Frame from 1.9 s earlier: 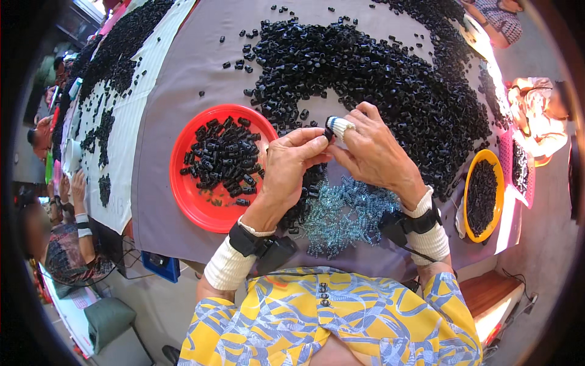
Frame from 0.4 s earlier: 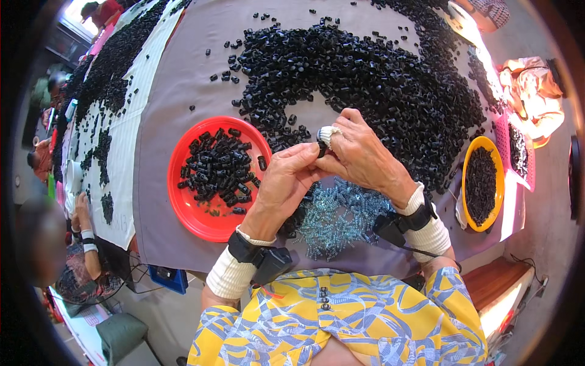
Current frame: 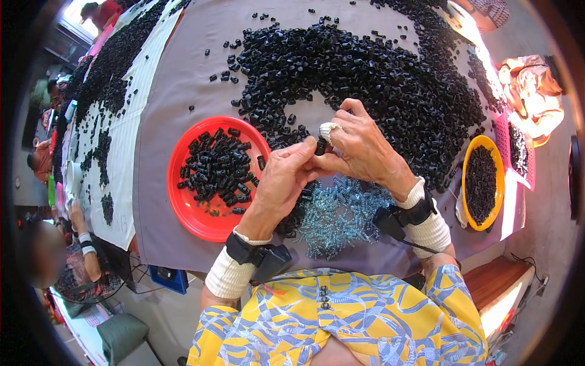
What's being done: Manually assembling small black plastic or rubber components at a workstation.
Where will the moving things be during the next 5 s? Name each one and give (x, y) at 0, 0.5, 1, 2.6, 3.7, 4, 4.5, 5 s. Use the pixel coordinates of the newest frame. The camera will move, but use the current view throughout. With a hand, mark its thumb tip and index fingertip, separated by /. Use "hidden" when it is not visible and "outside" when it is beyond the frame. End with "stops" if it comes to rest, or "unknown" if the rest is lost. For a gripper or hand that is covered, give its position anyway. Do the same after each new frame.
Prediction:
small black plastic housing: hidden hidden hidden (286, 137) (287, 145) (300, 142) (304, 137) (308, 141)
left hand: (304, 140)/(321, 146) (312, 154)/(325, 157) (188, 170)/(209, 167) (278, 136)/(283, 128) (288, 149)/(289, 139) (300, 147)/(303, 138) (304, 142)/(307, 130) (309, 149)/(307, 134)
right hand: (318, 158)/(337, 149) (318, 169)/(337, 153) (329, 133)/(339, 129) (326, 151)/(327, 147) (322, 145)/(323, 143) (315, 150)/(322, 144) (318, 140)/(324, 134) (317, 144)/(326, 136)

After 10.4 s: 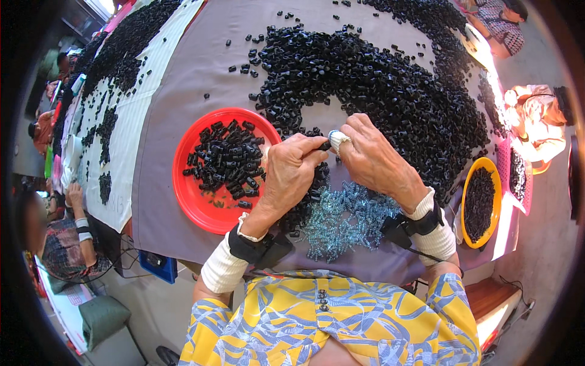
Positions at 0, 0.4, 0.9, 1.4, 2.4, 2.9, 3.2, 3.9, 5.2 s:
small black plastic housing: (325, 145) (322, 148) (326, 143) (327, 141) (329, 145) (329, 148) (330, 147) (326, 144) (316, 137)
left hand: (320, 154)/(323, 139) (317, 155)/(321, 142) (323, 149)/(326, 140) (323, 145)/(327, 138) (328, 153)/(329, 141) (326, 153)/(330, 143) (324, 152)/(329, 145) (318, 150)/(324, 146) (311, 141)/(317, 133)
right hand: (343, 153)/(341, 145) (340, 155)/(337, 146) (341, 151)/(341, 145) (332, 153)/(339, 143) (342, 150)/(348, 149) (345, 155)/(345, 150) (339, 155)/(344, 149) (328, 147)/(339, 151) (332, 147)/(335, 137)

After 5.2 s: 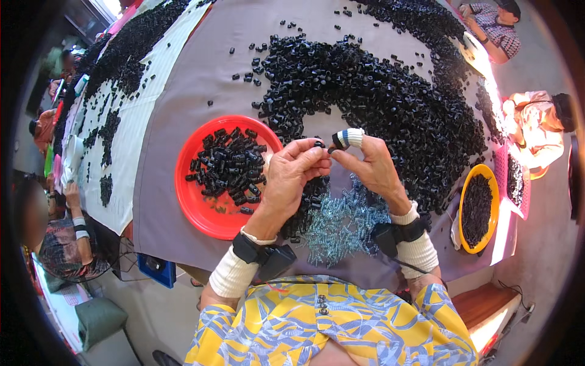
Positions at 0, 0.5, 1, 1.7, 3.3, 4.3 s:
small black plastic housing: (319, 145) (326, 141) (329, 133) (328, 137) (329, 144) (341, 148)
small black plastic cap: (332, 149) (336, 142) (340, 130) (334, 134) (332, 143) (343, 143)
left hand: (314, 149)/(320, 141) (325, 144)/(327, 135) (325, 139)/(330, 126) (327, 143)/(331, 129) (325, 152)/(328, 139) (329, 143)/(343, 147)
right hand: (334, 155)/(338, 146) (338, 150)/(349, 149) (343, 140)/(348, 130) (341, 141)/(349, 135) (347, 152)/(345, 149) (335, 158)/(351, 149)

